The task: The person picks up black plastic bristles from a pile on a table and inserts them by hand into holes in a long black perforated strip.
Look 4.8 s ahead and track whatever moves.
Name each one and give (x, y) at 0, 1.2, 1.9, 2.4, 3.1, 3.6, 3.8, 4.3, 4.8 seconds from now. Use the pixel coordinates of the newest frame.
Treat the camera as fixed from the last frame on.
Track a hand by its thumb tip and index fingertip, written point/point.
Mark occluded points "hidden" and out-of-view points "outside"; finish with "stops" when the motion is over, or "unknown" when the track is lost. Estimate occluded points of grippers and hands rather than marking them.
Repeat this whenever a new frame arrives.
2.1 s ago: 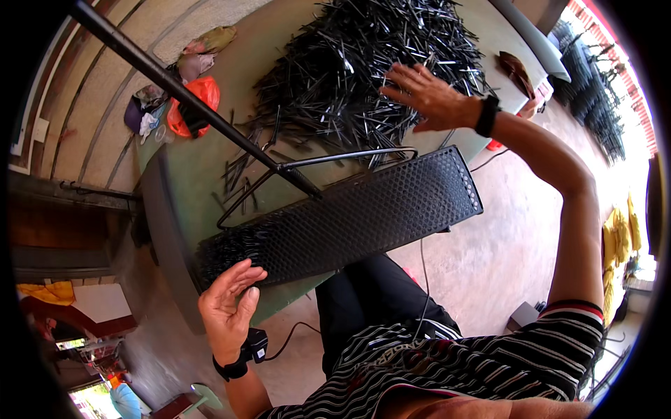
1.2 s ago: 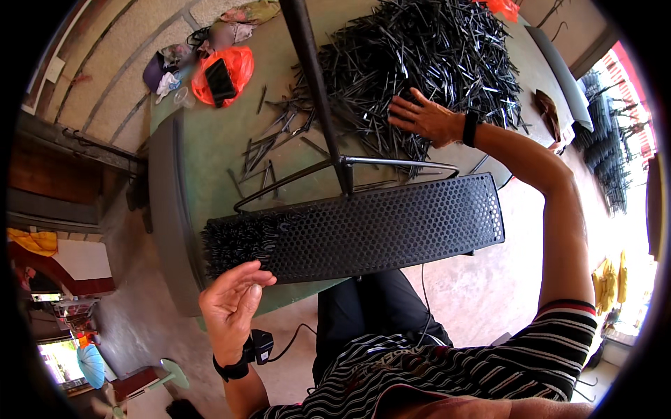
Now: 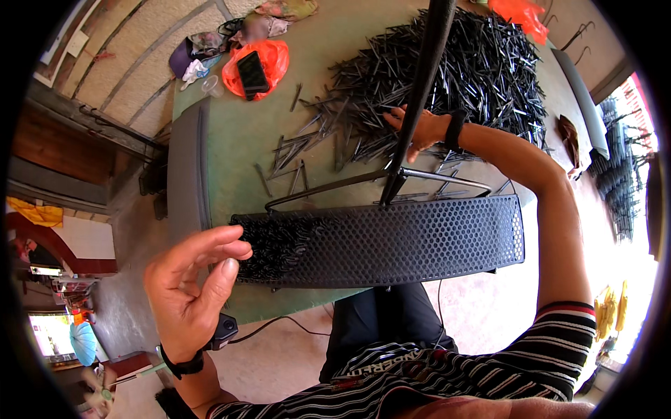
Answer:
bunch of black plastic bristles: hidden hidden (356, 116) (353, 98) (362, 127) (403, 120) (399, 121) (382, 99) (355, 116)
left hand: (234, 263)/(233, 228) (318, 218)/(324, 195) (286, 204)/(293, 190) (220, 73)/(217, 50) (375, 144)/(380, 136) (385, 147)/(391, 142) (387, 138)/(381, 134) (395, 94)/(392, 89) (373, 121)/(374, 113)
right hand: (414, 163)/(389, 117) (378, 154)/(366, 124) (370, 133)/(365, 112) (360, 119)/(357, 99) (368, 146)/(368, 124) (394, 132)/(387, 109) (392, 114)/(393, 104) (381, 103)/(359, 87) (361, 101)/(349, 89)

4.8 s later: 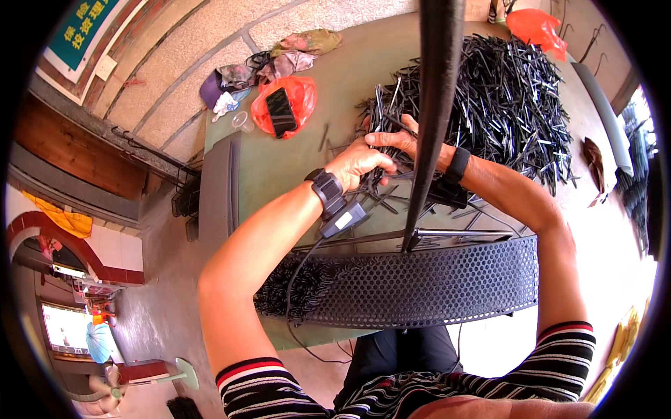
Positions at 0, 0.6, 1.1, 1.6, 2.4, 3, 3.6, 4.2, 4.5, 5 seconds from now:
bunch of black plastic bristles: (377, 162) (376, 173) (362, 150) (367, 140) (245, 234) (222, 355) (259, 366) (285, 361) (280, 360) (261, 332)
left hand: (395, 167)/(396, 158) (400, 169)/(399, 169) (381, 151)/(380, 155) (387, 128)/(387, 133) (245, 223)/(250, 208) (221, 347)/(216, 329) (265, 361)/(255, 340) (298, 367)/(290, 341) (284, 352)/(273, 336) (275, 327)/(265, 323)
right hand: (383, 147)/(371, 133) (397, 95)/(387, 102) (423, 75)/(419, 86) (361, 102)/(361, 128) (550, 274)/(545, 255) (612, 160)/(609, 161) (581, 200)/(573, 192) (574, 241)/(577, 234) (550, 381)/(542, 365) (292, 377)/(283, 332)

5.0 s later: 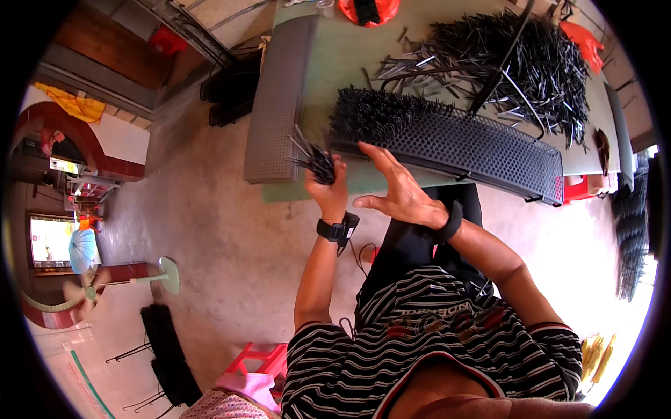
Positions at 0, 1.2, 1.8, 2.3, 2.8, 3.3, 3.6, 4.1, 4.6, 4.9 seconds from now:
bunch of black plastic bristles: (320, 166) (350, 174) (385, 191) (436, 193) (416, 177) (423, 173) (424, 175) (426, 185) (422, 188) (419, 186)
left hand: (338, 161)/(328, 154) (357, 170)/(347, 158) (395, 215)/(404, 202) (444, 213)/(452, 202) (431, 178)/(432, 171) (433, 173)/(438, 165) (438, 176)/(442, 168) (441, 197)/(444, 184) (434, 200)/(438, 191) (433, 197)/(435, 190)
right hand: (360, 204)/(367, 145) (346, 162)/(344, 156) (389, 148)/(390, 158) (470, 151)/(464, 153) (481, 152)/(479, 146) (444, 208)/(439, 184) (443, 220)/(439, 188) (464, 148)/(454, 151) (448, 141)/(441, 147) (462, 130)/(455, 136)

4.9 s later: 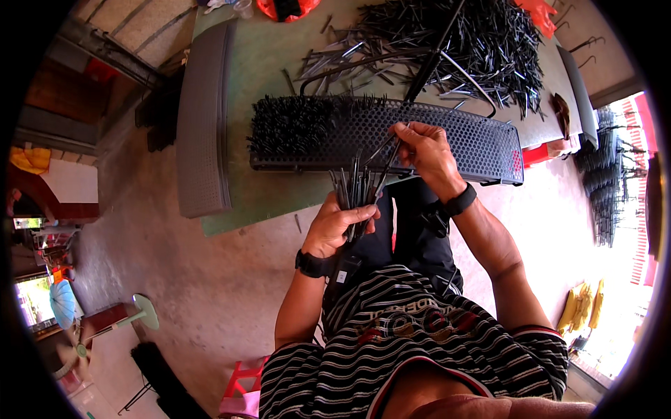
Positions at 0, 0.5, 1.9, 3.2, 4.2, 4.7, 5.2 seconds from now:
bunch of black plastic bristles: (356, 196) (368, 188) (300, 210) (314, 185) stops
left hand: (373, 207)/(376, 196) (383, 197)/(383, 189) (318, 211)/(311, 200) (339, 184)/(330, 173) (340, 184)/(332, 170) (340, 182)/(333, 168) (339, 184)/(332, 175)
right hand: (397, 125)/(390, 132) (390, 134)/(396, 149) (375, 157)/(371, 143) (346, 129)/(347, 128) (346, 116)/(347, 109) (355, 119)/(355, 113) (345, 114)/(345, 110)

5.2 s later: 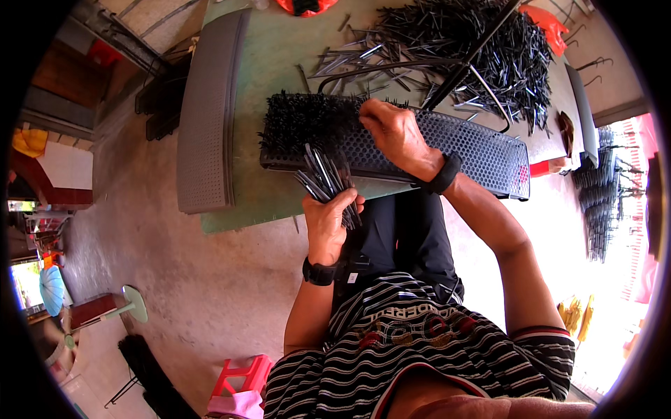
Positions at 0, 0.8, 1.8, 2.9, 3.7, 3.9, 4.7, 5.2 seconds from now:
bunch of black plastic bristles: (331, 185) (332, 187) (336, 191) (347, 196) stops
left hand: (354, 189)/(347, 179) (352, 191)/(347, 176) (358, 190)/(353, 183) (370, 200)/(369, 190) (369, 203)/(368, 193) (368, 201)/(366, 192) (368, 210)/(362, 200) (367, 207)/(361, 197)
right hand: (366, 117)/(367, 114) (366, 117)/(369, 109) (354, 155)/(361, 150) (350, 140)/(351, 136) (352, 128)/(354, 120) (346, 137)/(349, 132) (354, 138)/(354, 127) (348, 138)/(353, 134)

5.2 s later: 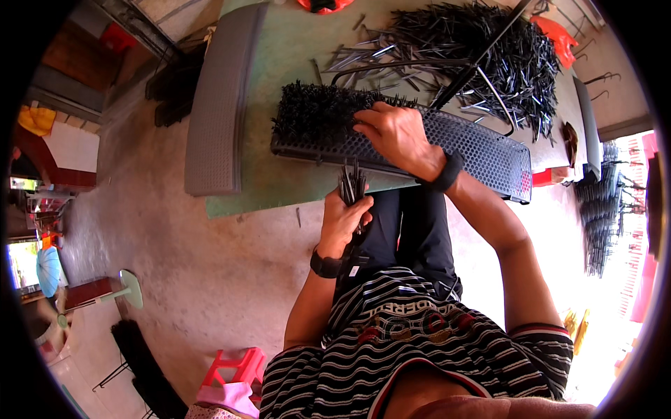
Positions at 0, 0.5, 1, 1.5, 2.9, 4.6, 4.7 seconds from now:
bunch of black plastic bristles: (353, 191) (363, 181) (355, 190) (353, 195) (370, 189) stops
left hand: (373, 198)/(367, 189) (383, 195)/(376, 186) (375, 198)/(371, 188) (369, 200)/(371, 185) (382, 199)/(389, 182) (388, 186)/(386, 177) (388, 186)/(387, 177)
right hand: (359, 129)/(364, 125) (371, 131)/(368, 129) (367, 121)/(366, 113) (362, 133)/(360, 126) (406, 94)/(405, 88) (392, 168)/(385, 168) (392, 169)/(385, 170)

